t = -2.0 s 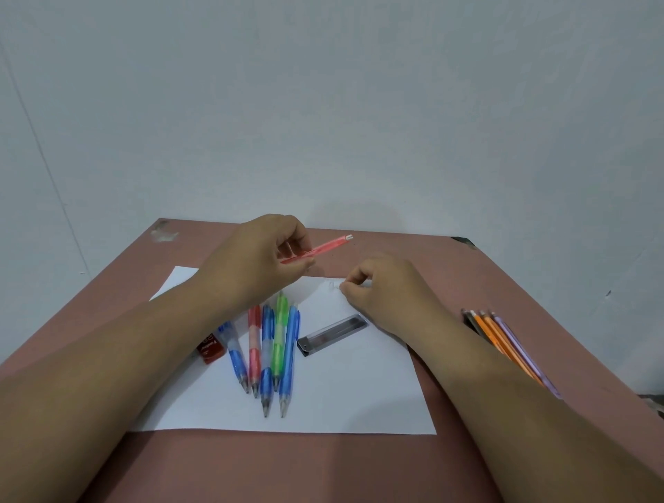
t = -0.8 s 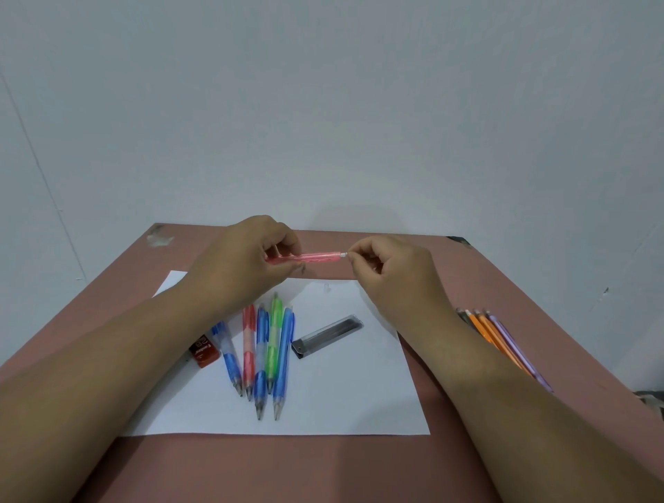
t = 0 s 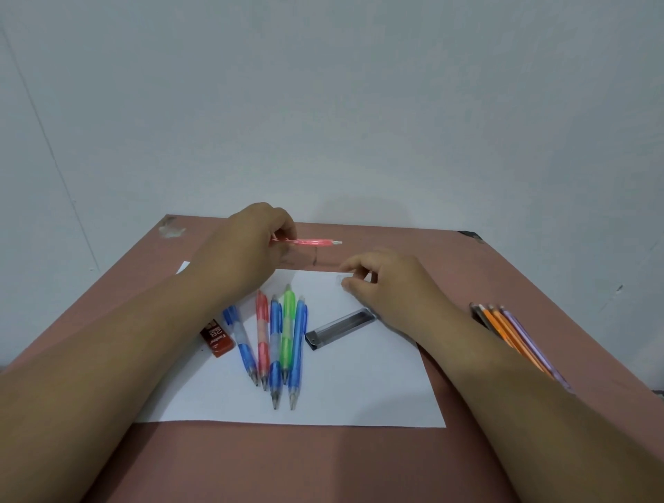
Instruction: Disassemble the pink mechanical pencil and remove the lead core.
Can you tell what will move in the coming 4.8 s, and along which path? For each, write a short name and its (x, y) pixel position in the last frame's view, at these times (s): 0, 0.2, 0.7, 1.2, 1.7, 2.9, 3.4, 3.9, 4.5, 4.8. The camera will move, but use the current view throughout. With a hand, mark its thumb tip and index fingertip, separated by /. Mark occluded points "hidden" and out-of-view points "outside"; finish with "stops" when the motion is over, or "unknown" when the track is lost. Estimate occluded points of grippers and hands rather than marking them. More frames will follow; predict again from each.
pink mechanical pencil: (301, 243) (302, 246) (302, 248) (311, 250) (325, 248) (371, 239) (382, 239) (387, 238) stops
left hand: (284, 236)/(295, 235) (282, 239)/(297, 238) (287, 241)/(300, 241) (294, 248)/(303, 247) (310, 252)/(314, 251) (295, 182)/(356, 280) (306, 190)/(364, 283) (309, 193)/(365, 279) stops
right hand: (347, 279)/(338, 271) (340, 282)/(339, 285) (341, 281)/(334, 285) (360, 247)/(360, 241) (356, 248)/(357, 241) (403, 183)/(407, 202) (417, 188)/(417, 205) (422, 189)/(421, 207) stops

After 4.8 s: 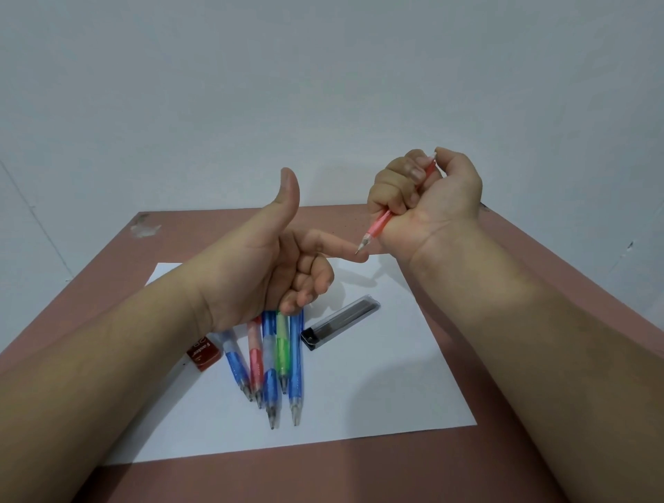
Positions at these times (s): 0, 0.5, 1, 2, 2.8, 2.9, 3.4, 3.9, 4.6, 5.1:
pink mechanical pencil: (389, 214) (390, 214) (389, 215) (394, 212) (397, 218) (395, 219) (387, 219) (384, 217) (372, 191) (356, 202)
left hand: (293, 169)/(367, 263) (295, 171)/(367, 264) (295, 171)/(367, 264) (327, 284)/(366, 271) (326, 283)/(353, 255) (326, 283)/(355, 259) (351, 286)/(369, 261) (351, 269)/(364, 261) (318, 233)/(331, 237) (324, 237)/(334, 247)
right hand: (424, 153)/(425, 170) (425, 157)/(426, 171) (426, 155)/(425, 172) (432, 149)/(434, 168) (429, 162)/(427, 182) (427, 162)/(426, 181) (422, 159)/(422, 176) (421, 159)/(422, 175) (417, 137)/(393, 158) (351, 177)/(347, 190)

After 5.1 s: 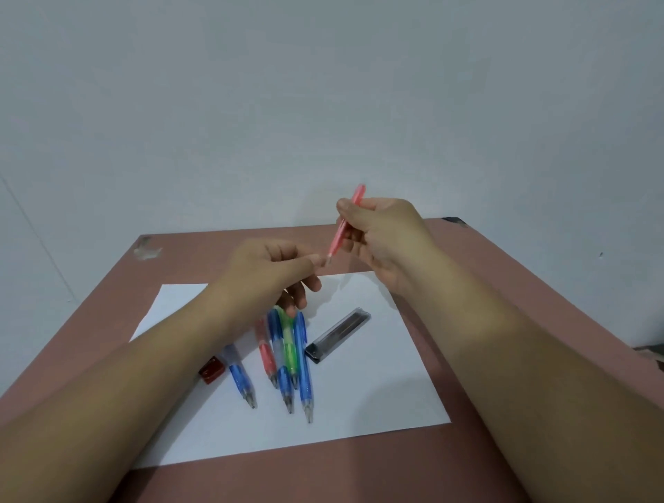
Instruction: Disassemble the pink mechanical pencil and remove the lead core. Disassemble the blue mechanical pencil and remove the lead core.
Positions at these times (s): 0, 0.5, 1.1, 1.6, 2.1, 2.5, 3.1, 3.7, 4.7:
pink mechanical pencil: (344, 224) (518, 255) (521, 301) (529, 304) (542, 331) stops
all-blue mechanical pencil: (304, 364) (304, 364) (304, 364) (304, 364) (304, 364) (304, 364) (311, 361) (277, 234) (252, 250)
blue mechanical pencil with frosted middle: (280, 358) (280, 358) (280, 358) (280, 358) (280, 358) (280, 358) (286, 365) (283, 374) (283, 374)
blue mechanical pencil with frosted middle: (239, 374) (239, 374) (239, 374) (239, 374) (235, 376) (233, 377) (248, 365) stops
red lead case: (212, 369) (212, 369) (212, 369) (212, 369) (213, 377) (214, 382) (231, 369) (227, 348) (227, 348)
left hand: (316, 259)/(325, 267) (420, 331)/(420, 295) (556, 396)/(500, 348) (517, 385)/(487, 321) (291, 369)/(287, 312) (275, 386)/(269, 319) (288, 406)/(293, 341) (267, 237)/(277, 237) (238, 250)/(252, 238)
right hand: (339, 204)/(335, 215) (498, 228)/(493, 224) (526, 296)/(525, 308) (527, 296)/(543, 324) (368, 317)/(346, 298) (316, 311)/(285, 310) (335, 312)/(319, 314) (312, 227)/(309, 220) (344, 282)/(328, 277)

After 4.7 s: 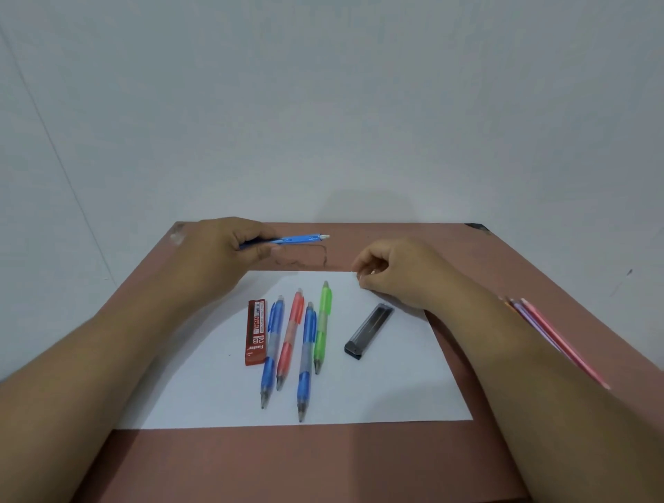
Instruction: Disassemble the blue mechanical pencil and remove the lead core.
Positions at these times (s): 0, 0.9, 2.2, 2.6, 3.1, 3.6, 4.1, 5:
all-blue mechanical pencil: (285, 241) (290, 247) (310, 258) (329, 258) (330, 271) (348, 267) stops
clear lead case with black cap: (368, 331) (368, 331) (368, 331) (368, 331) (368, 331) (369, 342) (354, 271) (336, 245)
small clear pencil cap: (360, 278) hidden (356, 295) stops
left hand: (269, 240)/(283, 230) (278, 244)/(288, 239) (302, 260)/(315, 248) (295, 253)/(296, 241) (299, 261)/(301, 254) (298, 258)/(299, 255) (306, 255)/(314, 244) (302, 237)/(321, 231)
right hand: (366, 279)/(352, 273) (351, 272)/(349, 258) (339, 263)/(340, 252) (369, 249)/(365, 252) (369, 267)/(363, 258) (368, 352)/(347, 325) (345, 278)/(351, 266) (344, 240)/(336, 233)

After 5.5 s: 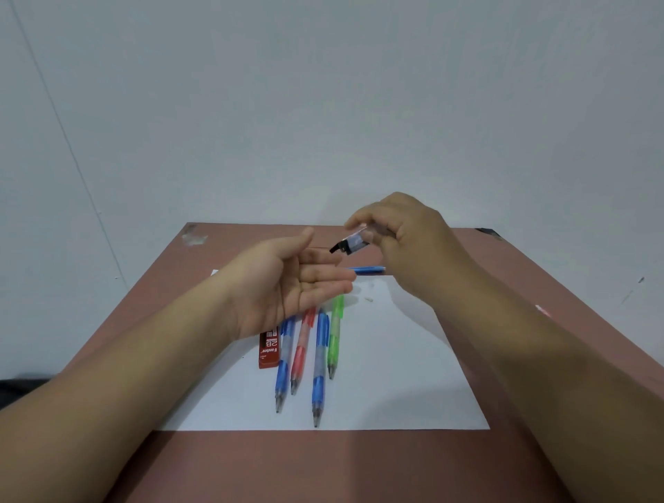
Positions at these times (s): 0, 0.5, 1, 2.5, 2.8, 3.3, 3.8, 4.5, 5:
clear lead case with black cap: (359, 241) (359, 238) (358, 237) (364, 237) (364, 243) (368, 240) (365, 242) (375, 238) (374, 242)
left hand: (316, 235)/(341, 265) (301, 218)/(347, 261) (304, 221)/(348, 263) (305, 224)/(348, 267) (306, 227)/(347, 268) (337, 262)/(343, 267) (336, 261)/(340, 267) (329, 258)/(335, 263) (344, 263)/(344, 261)
right hand: (366, 228)/(344, 219) (376, 219)/(336, 206) (373, 223)/(333, 204) (378, 226)/(339, 211) (376, 231)/(347, 230) (377, 230)/(356, 211) (374, 234)/(354, 214) (383, 233)/(367, 211) (380, 235)/(369, 214)

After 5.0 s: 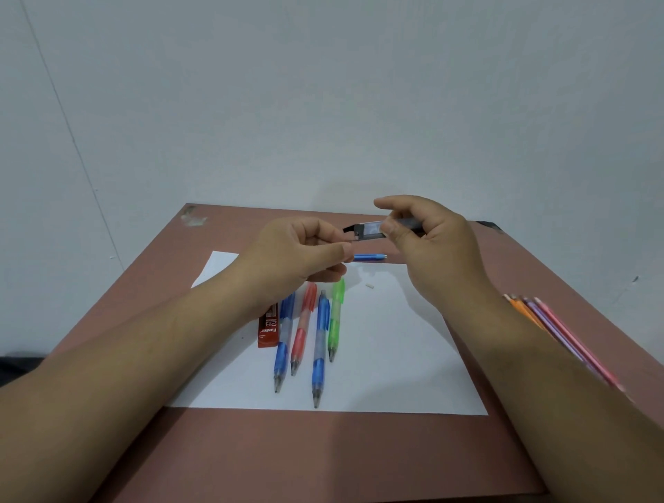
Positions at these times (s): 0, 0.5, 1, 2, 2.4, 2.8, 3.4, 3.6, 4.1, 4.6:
thin pencil lead: (354, 242) (351, 236) (348, 231) (344, 224) (345, 224) (344, 222) (342, 219) (342, 219) (340, 214) (327, 204)
left hand: (348, 248)/(348, 246) (345, 242)/(343, 242) (338, 230)/(339, 232) (327, 219)/(333, 220) (331, 221)/(336, 223) (328, 217)/(333, 224) (321, 213)/(328, 214) (321, 211)/(329, 211) (317, 204)/(322, 209) (286, 187)/(293, 192)
right hand: (385, 221)/(376, 198) (390, 218)/(385, 196) (379, 227)/(372, 220) (381, 225)/(371, 223) (381, 225)/(372, 222) (382, 225)/(374, 221) (384, 225)/(374, 220) (384, 224)/(375, 220) (387, 225)/(377, 221) (386, 229)/(381, 226)

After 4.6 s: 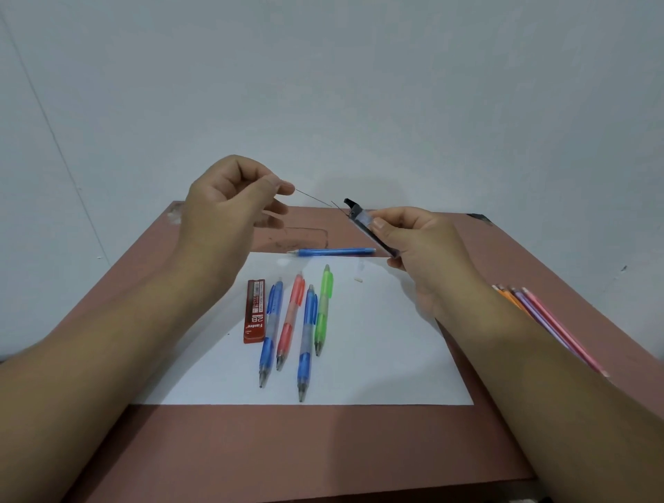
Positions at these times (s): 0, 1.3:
clear lead case with black cap: (369, 227) (354, 237)
thin pencil lead: (311, 197) (325, 203)
left hand: (269, 181)/(277, 185) (285, 187)/(291, 192)
right hand: (373, 221)/(368, 219) (355, 234)/(355, 189)

